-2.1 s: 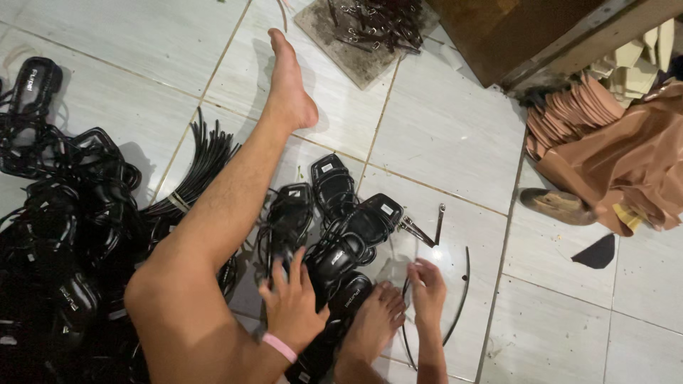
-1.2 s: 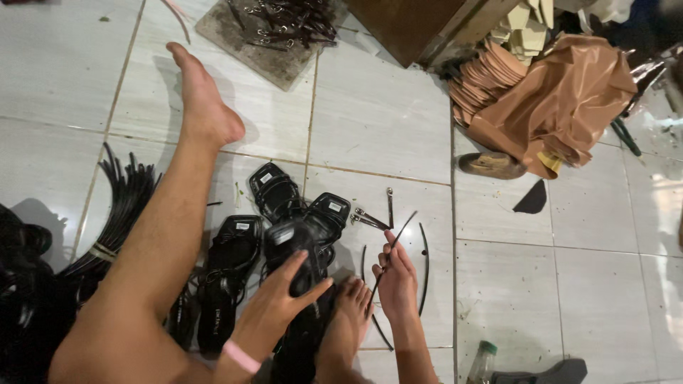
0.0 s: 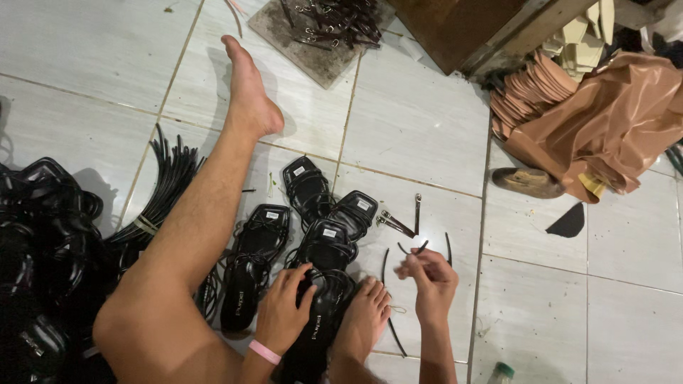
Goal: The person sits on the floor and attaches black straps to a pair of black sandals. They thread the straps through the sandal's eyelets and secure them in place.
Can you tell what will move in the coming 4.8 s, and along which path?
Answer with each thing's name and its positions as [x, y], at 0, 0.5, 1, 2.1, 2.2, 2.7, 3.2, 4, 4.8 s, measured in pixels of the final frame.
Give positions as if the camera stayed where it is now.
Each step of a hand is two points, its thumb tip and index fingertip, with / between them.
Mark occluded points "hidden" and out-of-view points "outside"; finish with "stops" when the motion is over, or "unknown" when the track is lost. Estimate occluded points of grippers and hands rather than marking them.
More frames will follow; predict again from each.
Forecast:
thin black strap: [416, 253] [384, 223] [371, 223] [359, 264] [358, 265] [354, 263] [381, 244] [385, 219] [344, 230]
left hand: [314, 288]/[307, 263] [314, 287]/[329, 264] [318, 290]/[326, 276] [329, 275]/[330, 270] [328, 274]/[329, 273] [329, 280]/[329, 279] [314, 284]/[320, 268] [320, 291]/[327, 278] [325, 304]/[337, 292]
right hand: [411, 258]/[412, 255] [381, 247]/[385, 238] [358, 242]/[354, 237] [347, 286]/[348, 279] [346, 288]/[345, 283] [345, 289]/[343, 291] [380, 261]/[365, 257] [366, 235]/[356, 234] [335, 251]/[333, 248]

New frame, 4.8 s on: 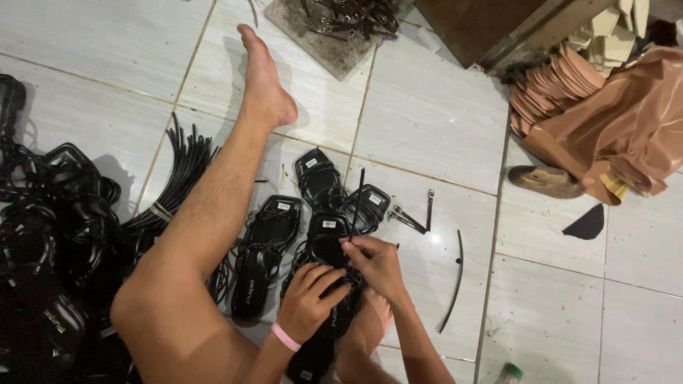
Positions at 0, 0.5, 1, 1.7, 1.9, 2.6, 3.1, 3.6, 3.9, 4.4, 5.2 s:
thin black strap: [354, 224] [384, 303] [371, 321] [357, 314] [364, 312] [348, 300] [340, 297] [347, 289] [349, 274] [356, 281] [370, 285]
left hand: [334, 296]/[346, 285] [339, 287]/[342, 281] [343, 285]/[342, 276] [339, 275]/[342, 271] [337, 272]/[337, 270] [335, 271]/[335, 272] [336, 272]/[338, 269] [335, 272]/[335, 269] [338, 275]/[338, 270] [335, 273]/[337, 270] [325, 267]/[329, 269]
right hand: [345, 245]/[343, 241] [357, 285]/[352, 275] [376, 321]/[361, 297] [360, 336]/[360, 335] [369, 337]/[376, 334] [339, 303]/[338, 304] [330, 297]/[327, 293] [334, 284]/[336, 279] [351, 281]/[351, 266] [390, 280]/[386, 286] [369, 298]/[369, 272]

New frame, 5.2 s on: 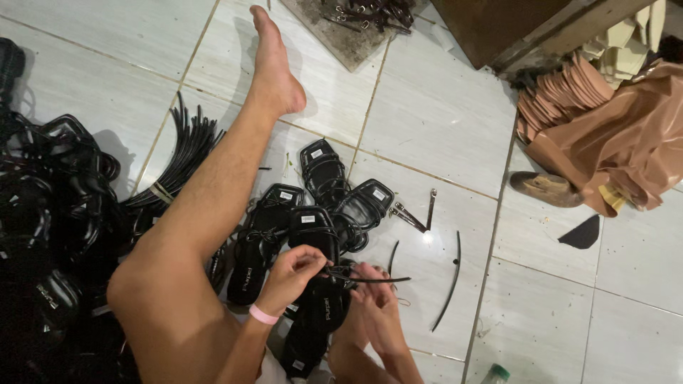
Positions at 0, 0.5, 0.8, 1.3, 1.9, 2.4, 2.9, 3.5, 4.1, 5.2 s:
thin black strap: [365, 279] [357, 296] [361, 295] [364, 278] [358, 290] [363, 284] [359, 288] [357, 276] [338, 265] [331, 262]
left hand: [322, 259]/[326, 261] [316, 258]/[318, 260] [318, 262]/[315, 251] [323, 273]/[324, 250] [318, 269]/[320, 258] [322, 273]/[318, 251] [320, 270]/[323, 251] [312, 259]/[314, 246] [321, 268]/[323, 248] [325, 269]/[325, 255]
right hand: [363, 292]/[365, 267] [345, 287]/[340, 282] [342, 287]/[347, 269] [330, 282]/[339, 258] [331, 280]/[332, 276] [343, 278]/[342, 273] [334, 281]/[333, 275] [339, 280]/[352, 254] [354, 251]/[353, 237] [352, 265]/[341, 260]

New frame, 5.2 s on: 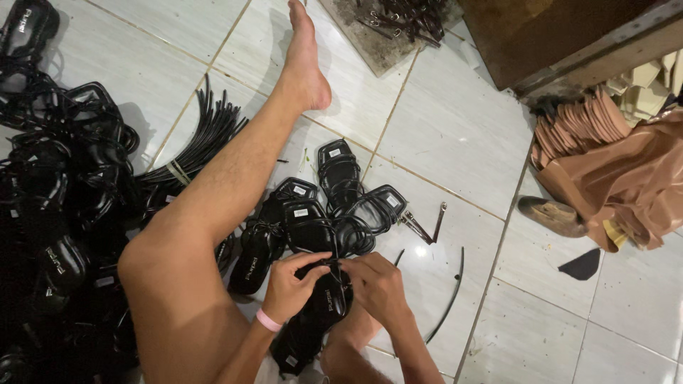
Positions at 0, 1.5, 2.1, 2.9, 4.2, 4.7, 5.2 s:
thin black strap: [333, 262] [328, 259] [315, 258] [325, 263] [321, 269] stops
left hand: [326, 269]/[328, 254] [321, 269]/[321, 254] [294, 257]/[295, 252] [304, 284]/[320, 263] [320, 285]/[323, 279] [320, 287]/[326, 276] [312, 277]/[312, 270]
right hand: [354, 268]/[344, 262] [339, 264]/[337, 250] [331, 273]/[333, 256] [335, 273]/[338, 259] [333, 281]/[333, 266] [333, 282]/[332, 267] [325, 282]/[330, 259]

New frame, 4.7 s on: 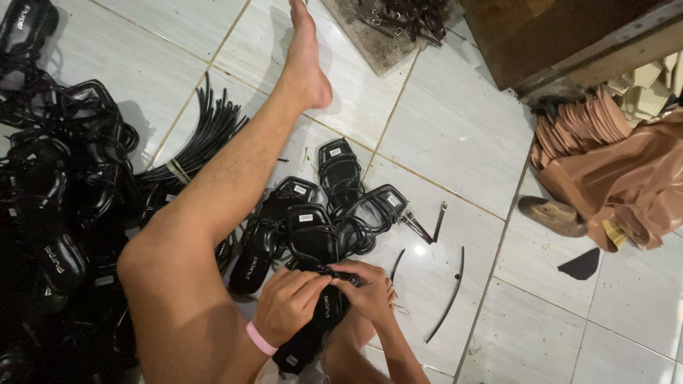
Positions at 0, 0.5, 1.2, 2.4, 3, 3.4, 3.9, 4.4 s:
left hand: [321, 286]/[326, 276] [313, 276]/[312, 270] [316, 286]/[316, 258] [331, 287]/[338, 278] [319, 290]/[322, 255] [322, 277]/[324, 264] [315, 271]/[317, 270] [320, 272]/[321, 271]
right hand: [333, 281]/[333, 267] [326, 282]/[330, 258] [339, 285]/[334, 257] [342, 278]/[339, 275] [339, 270]/[338, 269] [355, 263]/[347, 248] [322, 283]/[326, 273] [319, 283]/[324, 266]

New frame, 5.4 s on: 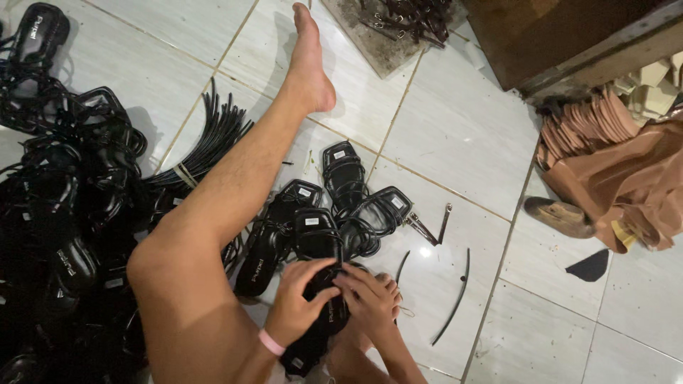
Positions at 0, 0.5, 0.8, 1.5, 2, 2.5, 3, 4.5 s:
left hand: [333, 290]/[330, 263] [330, 280]/[331, 270] [326, 279]/[329, 273] [322, 277]/[324, 273] [317, 274]/[318, 274] [322, 272]/[322, 275] [317, 276]/[319, 276] [332, 287]/[338, 280]
right hand: [342, 280]/[343, 274] [345, 281]/[343, 278] [344, 286]/[337, 285] [328, 286]/[332, 266] [324, 288]/[329, 280] [325, 282]/[329, 274] [323, 287]/[328, 279] [343, 276]/[340, 274]

